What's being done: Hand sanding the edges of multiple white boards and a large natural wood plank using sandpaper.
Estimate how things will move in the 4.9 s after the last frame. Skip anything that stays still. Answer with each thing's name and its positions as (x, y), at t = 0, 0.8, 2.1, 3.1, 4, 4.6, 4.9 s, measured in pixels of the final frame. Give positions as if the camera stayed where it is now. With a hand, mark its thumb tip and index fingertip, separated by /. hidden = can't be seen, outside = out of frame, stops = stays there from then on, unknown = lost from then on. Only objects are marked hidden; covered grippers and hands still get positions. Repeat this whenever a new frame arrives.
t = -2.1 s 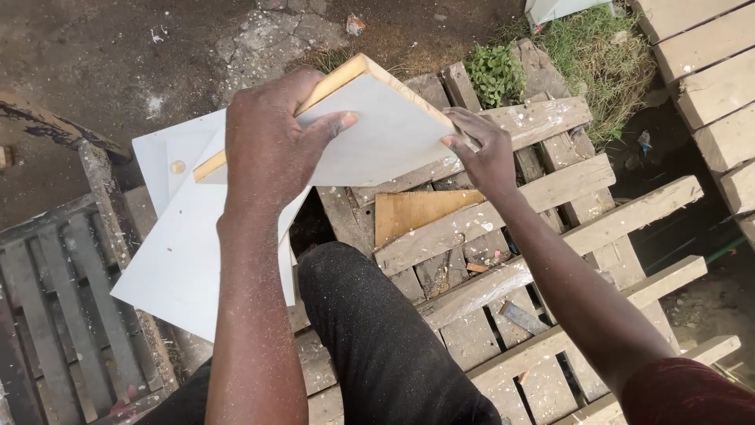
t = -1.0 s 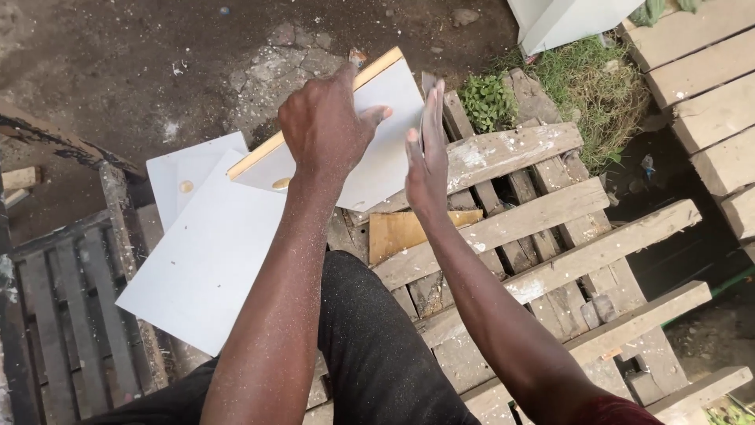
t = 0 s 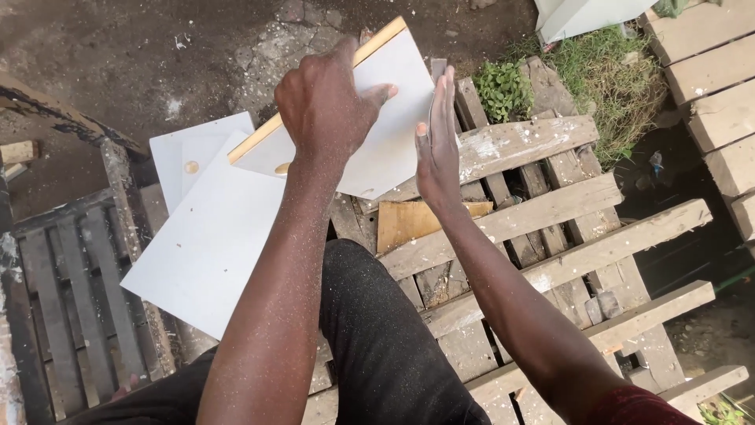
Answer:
white board with hinge holes: (372, 136) (350, 140) (338, 148) (362, 150) (405, 121) (440, 126) (470, 92)
piece of sandpaper: (436, 80) (421, 93) (439, 150) (450, 137) (501, 87) (494, 26) (364, 88)
left hand: (396, 89)/(352, 55) (374, 99)/(329, 67) (351, 116)/(278, 107) (384, 115)/(309, 107) (348, 124)/(327, 107) (412, 129)/(400, 90) (411, 120)/(384, 104)
right hand: (424, 124)/(446, 76) (421, 139)/(429, 87) (440, 170)/(433, 134) (453, 155)/(445, 120) (484, 82)/(480, 46) (503, 69)/(497, 22) (408, 125)/(372, 97)

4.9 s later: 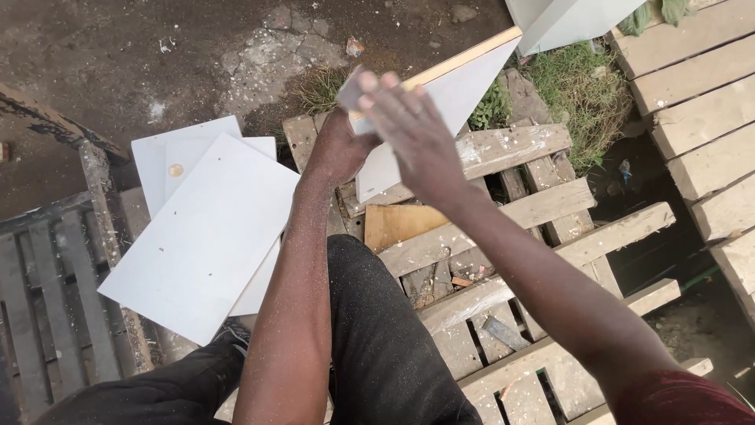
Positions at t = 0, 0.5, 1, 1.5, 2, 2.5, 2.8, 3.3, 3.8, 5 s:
white board with hinge holes: (454, 100) (425, 125) (452, 124) (429, 134) (424, 148) (428, 158) (485, 160) (463, 180) (481, 157) (450, 103)
piece of sandpaper: (354, 94) (484, 35) (360, 116) (452, 69) (433, 96) (421, 127) (399, 165) (488, 147) (426, 148) (399, 101)
left hand: (399, 126)/(372, 110) (397, 129)/(373, 130) (403, 136)/(398, 118) (400, 145)/(399, 119) (413, 152)/(413, 130) (410, 170)/(417, 149) (421, 194)/(426, 175) (431, 209)/(434, 181) (429, 190)/(432, 168) (424, 126)/(417, 105)
right hand: (397, 130)/(362, 103) (496, 80)/(487, 39) (400, 163)/(365, 129) (496, 111)/(463, 75) (477, 149)/(436, 99) (472, 171)/(428, 142) (438, 208)/(402, 179) (530, 182)/(494, 157) (457, 194)/(421, 164) (408, 161)/(407, 121)

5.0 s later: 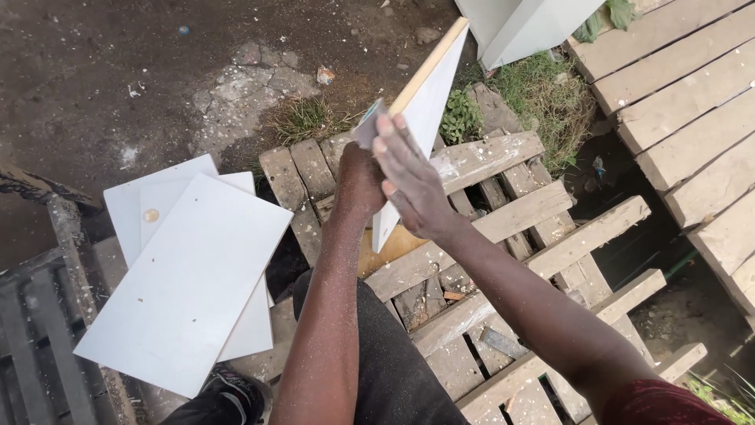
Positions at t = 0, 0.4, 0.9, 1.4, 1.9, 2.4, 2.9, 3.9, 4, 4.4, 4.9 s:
white board with hinge holes: (422, 118) (419, 133) (424, 138) (459, 141) (468, 136) (468, 144) (483, 131) (478, 164) (508, 155) (452, 171) (435, 142)
piece of sandpaper: (369, 124) (435, 45) (427, 71) (505, 69) (528, 64) (518, 83) (433, 148) (531, 120) (439, 150) (448, 148) (509, 84)
left hand: (399, 142)/(390, 122) (404, 157)/(389, 152) (405, 162)/(389, 143) (421, 180)/(436, 140) (429, 180)/(445, 139) (424, 186)/(445, 146) (420, 185)/(428, 167) (471, 185)/(466, 166) (445, 184)/(426, 172) (464, 181)/(452, 160) (413, 166)/(403, 134)
right hand: (385, 181)/(379, 143) (446, 95)/(442, 53) (462, 105)/(431, 76) (537, 107)/(510, 74) (557, 105)/(535, 69) (551, 119)/(529, 84) (471, 177)/(445, 157) (520, 174)/(478, 144) (490, 196)/(449, 164) (497, 173)/(463, 158) (515, 130)/(519, 93)

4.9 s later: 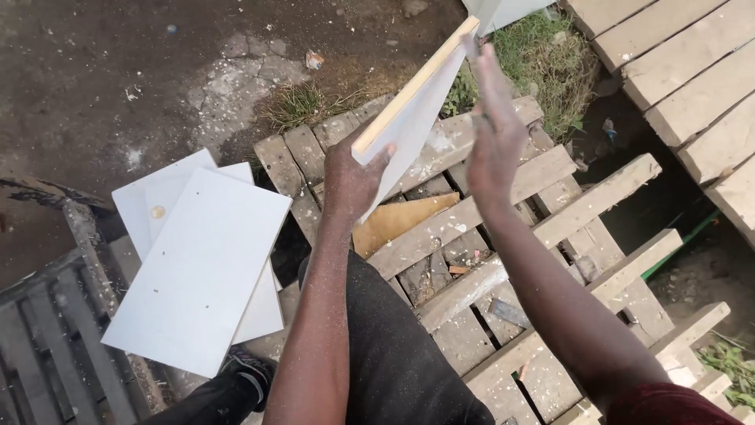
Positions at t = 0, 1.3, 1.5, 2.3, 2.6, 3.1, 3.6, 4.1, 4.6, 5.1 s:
white board with hinge holes: (410, 120) (368, 138) (361, 146) (436, 115) (404, 145) (415, 143) (373, 153) (342, 156) (336, 157) (315, 139)
piece of sandpaper: (472, 53) (363, 173) (446, 233) (551, 115) (468, 147) (510, 113) (413, 107) (340, 59) (321, 52) (415, 120)
left hand: (390, 147)/(379, 117) (343, 141)/(341, 148) (319, 153)/(315, 170) (364, 206)/(382, 214) (384, 151)/(292, 98) (412, 137)/(389, 122) (378, 140)/(353, 117) (350, 111)/(335, 84) (348, 109)/(324, 96) (322, 114)/(292, 93)
right hand: (484, 99)/(483, 60) (363, 222)/(361, 183) (446, 240)/(440, 223) (510, 121)/(502, 107) (455, 152)/(441, 119) (512, 114)/(511, 99) (414, 136)/(417, 104) (355, 113)/(351, 73) (350, 122)/(334, 73) (418, 156)/(418, 121)

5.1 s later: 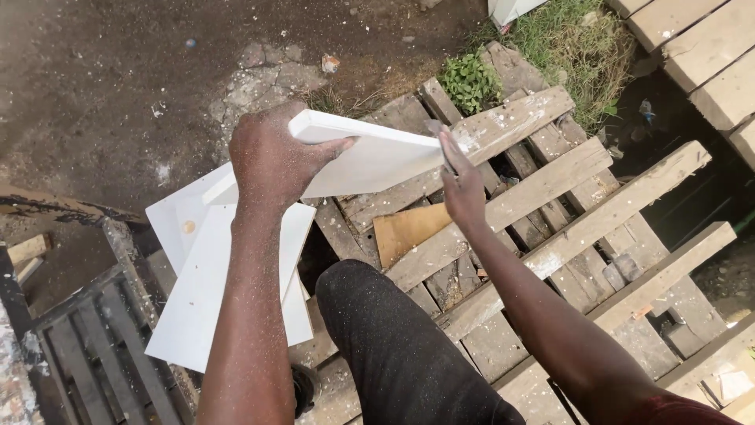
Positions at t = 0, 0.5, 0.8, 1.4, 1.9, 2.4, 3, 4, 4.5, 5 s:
white board with hinge holes: (336, 168) (355, 166) (359, 162) (353, 166) (364, 165) (360, 179) (357, 181) (364, 221) (364, 201) (366, 209)
piece of sandpaper: (438, 133) (462, 152) (415, 124) (436, 148) (380, 110) (354, 67) (464, 159) (353, 64) (334, 74) (363, 86)
left hand: (341, 142)/(310, 123) (342, 151)/(313, 137) (361, 136)/(329, 115) (342, 145)/(311, 129) (400, 131)/(329, 21) (381, 128)/(357, 108) (359, 138)/(316, 144) (323, 138)/(323, 110) (327, 118)/(343, 154) (358, 149)/(346, 167)
right hand: (443, 171)/(441, 134) (470, 179)/(462, 149) (425, 165)/(417, 123) (433, 169)/(427, 133) (413, 143)/(387, 103) (383, 130)/(360, 77) (465, 169)/(465, 173) (366, 127)/(358, 76) (363, 115)/(344, 75) (389, 131)/(373, 96)

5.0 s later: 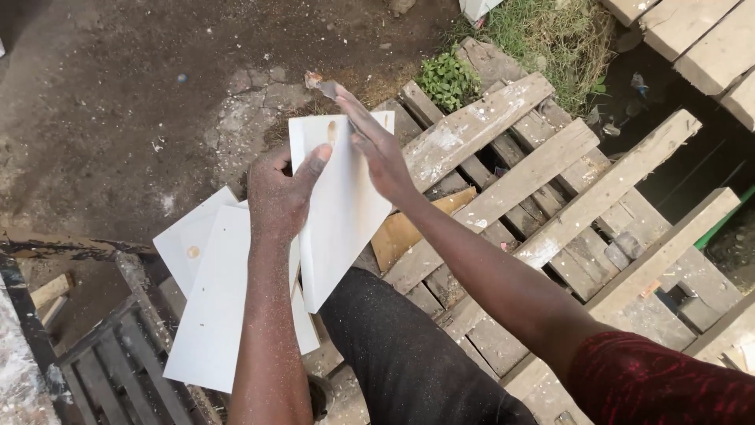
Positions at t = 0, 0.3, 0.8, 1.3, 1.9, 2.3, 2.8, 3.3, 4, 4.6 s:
white board with hinge holes: (340, 203) (341, 175) (329, 174) (346, 168) (380, 175) (390, 177) (406, 188) (410, 178) (369, 148) (361, 147)
piece of sandpaper: (324, 86) (310, 161) (331, 236) (449, 228) (441, 217) (433, 197) (437, 184) (445, 182) (494, 271) (439, 150)
left hand: (325, 146)/(318, 165) (305, 116)/(280, 75) (287, 101)/(275, 84) (276, 86)/(281, 80) (299, 76)/(331, 101) (321, 72)/(359, 92) (372, 60)/(404, 92) (377, 53)/(410, 84) (263, 67)/(298, 62) (344, 79)/(327, 41)
right hand: (353, 127)/(337, 95) (313, 230)/(312, 170) (339, 297)/(334, 220) (461, 235)/(451, 208) (447, 218)/(445, 207) (427, 213)/(441, 214) (429, 200)/(460, 209) (436, 195)/(463, 207) (487, 279)/(505, 296) (434, 155)/(452, 133)

